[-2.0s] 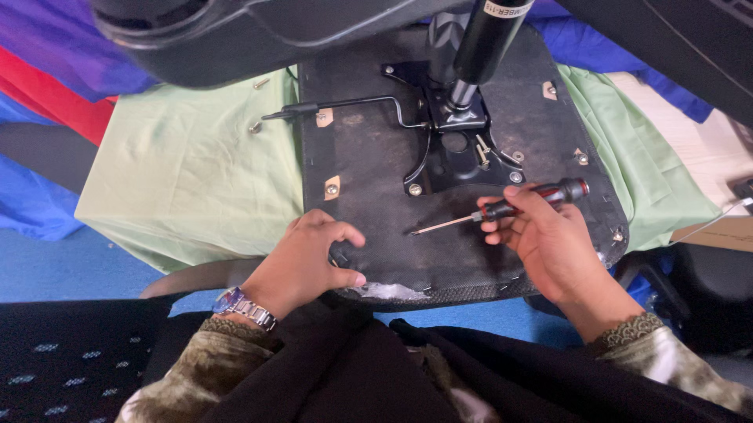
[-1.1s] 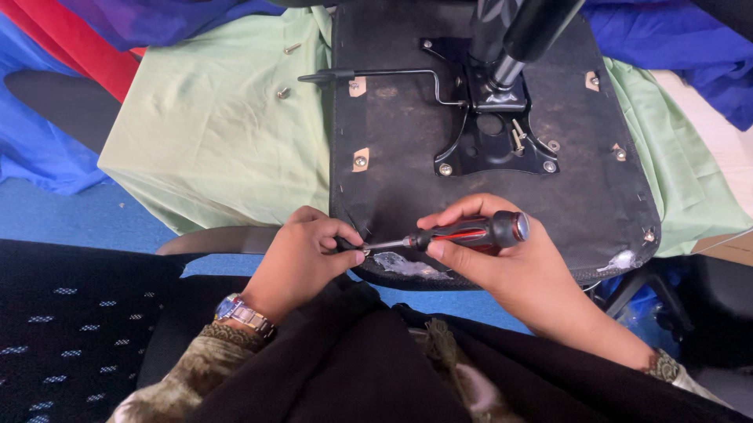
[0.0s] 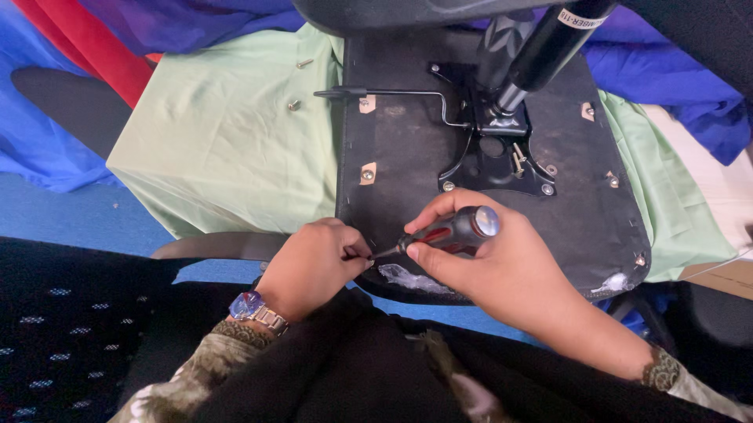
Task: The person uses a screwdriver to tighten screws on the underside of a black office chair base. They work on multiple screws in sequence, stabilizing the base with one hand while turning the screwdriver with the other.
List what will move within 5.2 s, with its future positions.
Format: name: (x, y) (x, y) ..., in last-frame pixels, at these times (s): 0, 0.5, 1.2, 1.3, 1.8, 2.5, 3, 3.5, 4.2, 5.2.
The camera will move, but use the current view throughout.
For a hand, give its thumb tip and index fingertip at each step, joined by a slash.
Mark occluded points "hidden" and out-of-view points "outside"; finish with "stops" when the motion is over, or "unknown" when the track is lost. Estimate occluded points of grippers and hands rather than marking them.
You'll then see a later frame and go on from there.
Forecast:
black and red screwdriver: (441, 235) (388, 227) (388, 217) (386, 234) (409, 245) (408, 211) (396, 255) (403, 239) (389, 226) (392, 224)
small silver screw: (369, 261) (363, 256) (351, 247) (350, 246) hidden hidden hidden hidden hidden hidden
right hand: (413, 253)/(414, 232) (372, 256)/(365, 204) (341, 237)/(354, 233) (332, 230)/(356, 261) (350, 238)/(386, 271) (350, 220)/(407, 199) (355, 264)/(382, 241) (375, 274)/(384, 235) (379, 259)/(363, 224) (404, 242)/(391, 182)

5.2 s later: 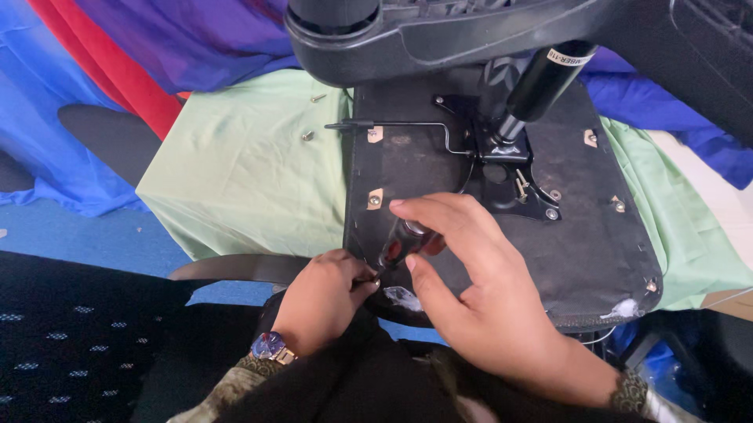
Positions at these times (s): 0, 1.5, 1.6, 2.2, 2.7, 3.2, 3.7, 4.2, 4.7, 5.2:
black and red screwdriver: (399, 243) (407, 243) (405, 236) (394, 239) (410, 249) (412, 245) (406, 247) (403, 243) (386, 246) (414, 232)
right hand: (411, 261)/(399, 204) (392, 257)/(388, 211) (404, 256)/(396, 203) (398, 263)/(387, 208) (416, 270)/(407, 206) (418, 269)/(410, 215) (403, 265)/(398, 227) (389, 271)/(394, 215) (395, 258)/(382, 216) (422, 254)/(417, 200)

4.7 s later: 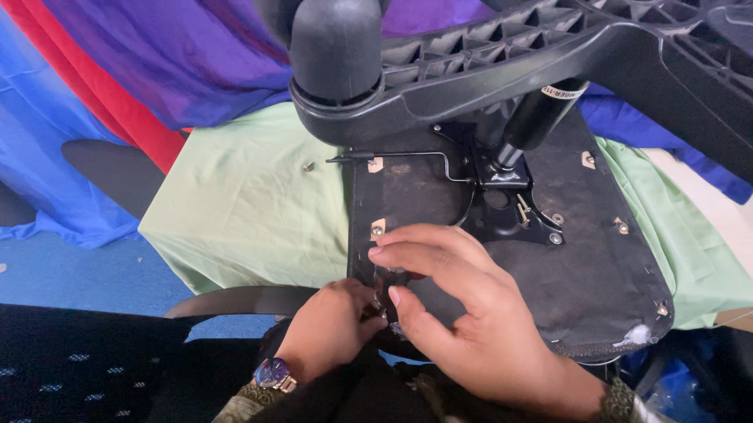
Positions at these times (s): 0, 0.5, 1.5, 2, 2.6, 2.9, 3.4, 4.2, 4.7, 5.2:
black and red screwdriver: (388, 284) (414, 269) (400, 280) (406, 277) (414, 271) (408, 275) (413, 266) (414, 261) (408, 263) (403, 266)
left hand: (379, 325)/(370, 312) (381, 325)/(380, 304) (383, 325)/(372, 315) (378, 323)/(371, 309) (381, 316)/(378, 301) (385, 313)/(374, 303) (382, 310)/(379, 298) (381, 311)/(373, 301) stops
right hand: (397, 296)/(383, 256) (423, 290)/(416, 238) (405, 301)/(394, 261) (411, 299)/(403, 247) (418, 285)/(415, 236) (398, 300)/(398, 244) (415, 283)/(423, 230) (415, 279)/(422, 224) (410, 273)/(408, 228) (419, 261)/(415, 222)

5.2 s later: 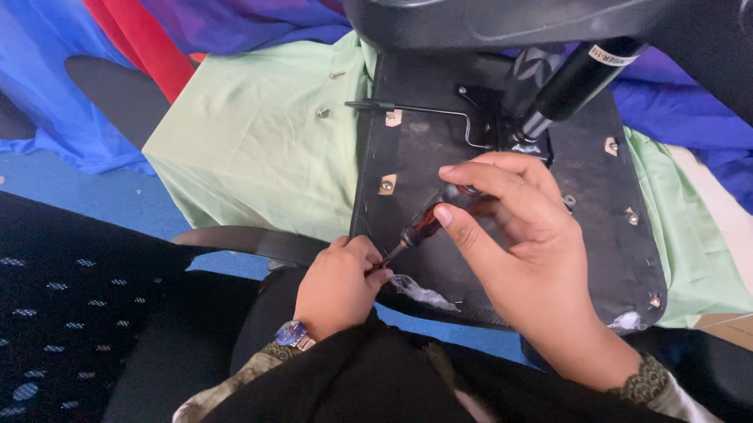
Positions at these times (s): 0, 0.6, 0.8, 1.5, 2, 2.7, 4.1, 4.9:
black and red screwdriver: (427, 221) (416, 229) (418, 228) (426, 245) (421, 232) (422, 228) (419, 234) (422, 238)
left hand: (389, 274)/(374, 263) (384, 280)/(371, 270) (383, 281)/(373, 264) (388, 279)/(373, 265) (386, 285)/(374, 273) (383, 287)/(370, 276) (380, 282)/(365, 273) (380, 289)/(369, 273)
right hand: (445, 217)/(447, 174) (417, 238)/(422, 208) (420, 240)/(429, 191) (416, 258)/(420, 225) (426, 250)/(422, 196) (432, 243)/(427, 189) (428, 252)/(429, 195) (422, 262)/(433, 201)

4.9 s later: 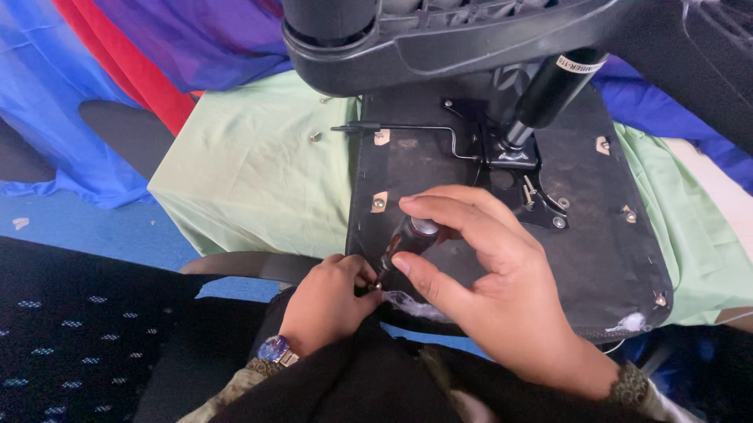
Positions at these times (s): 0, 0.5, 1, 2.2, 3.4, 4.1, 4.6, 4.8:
black and red screwdriver: (402, 244) (396, 243) (404, 235) (409, 233) (425, 242) (419, 235) stops
left hand: (380, 297)/(369, 281) (383, 291)/(365, 284) (381, 289)/(364, 279) (385, 300)/(379, 282) (388, 301)/(388, 286) (385, 295)/(372, 281) (381, 296)/(381, 272) (384, 295)/(376, 282)
right hand: (405, 268)/(409, 209) (404, 262)/(390, 211) (422, 247)/(410, 193) (417, 251)/(410, 202) (426, 264)/(426, 213) (416, 257)/(419, 209) (423, 256)/(416, 216) (413, 250)/(414, 219)

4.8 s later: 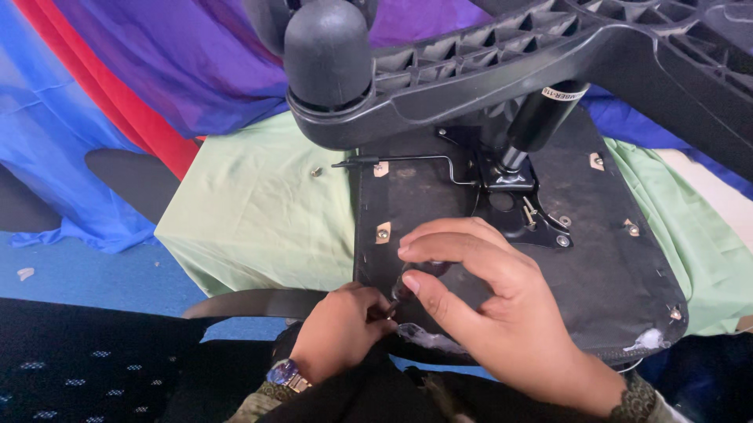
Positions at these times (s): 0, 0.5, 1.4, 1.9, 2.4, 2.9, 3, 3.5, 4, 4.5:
left hand: (391, 327)/(382, 314) (398, 329)/(381, 312) (399, 339)/(394, 324) (397, 342)/(391, 316) (404, 331)/(384, 321) (399, 326)/(385, 316) (402, 327)/(386, 317) (397, 329)/(383, 316) (398, 328)/(396, 306) (394, 329)/(393, 294)
right hand: (412, 288)/(410, 258) (410, 289)/(401, 243) (421, 282)/(402, 238) (416, 289)/(397, 253) (416, 285)/(412, 228) (406, 311)/(392, 263) (402, 309)/(392, 272) (426, 304)/(397, 252) (422, 288)/(413, 236) (423, 284)/(420, 226)

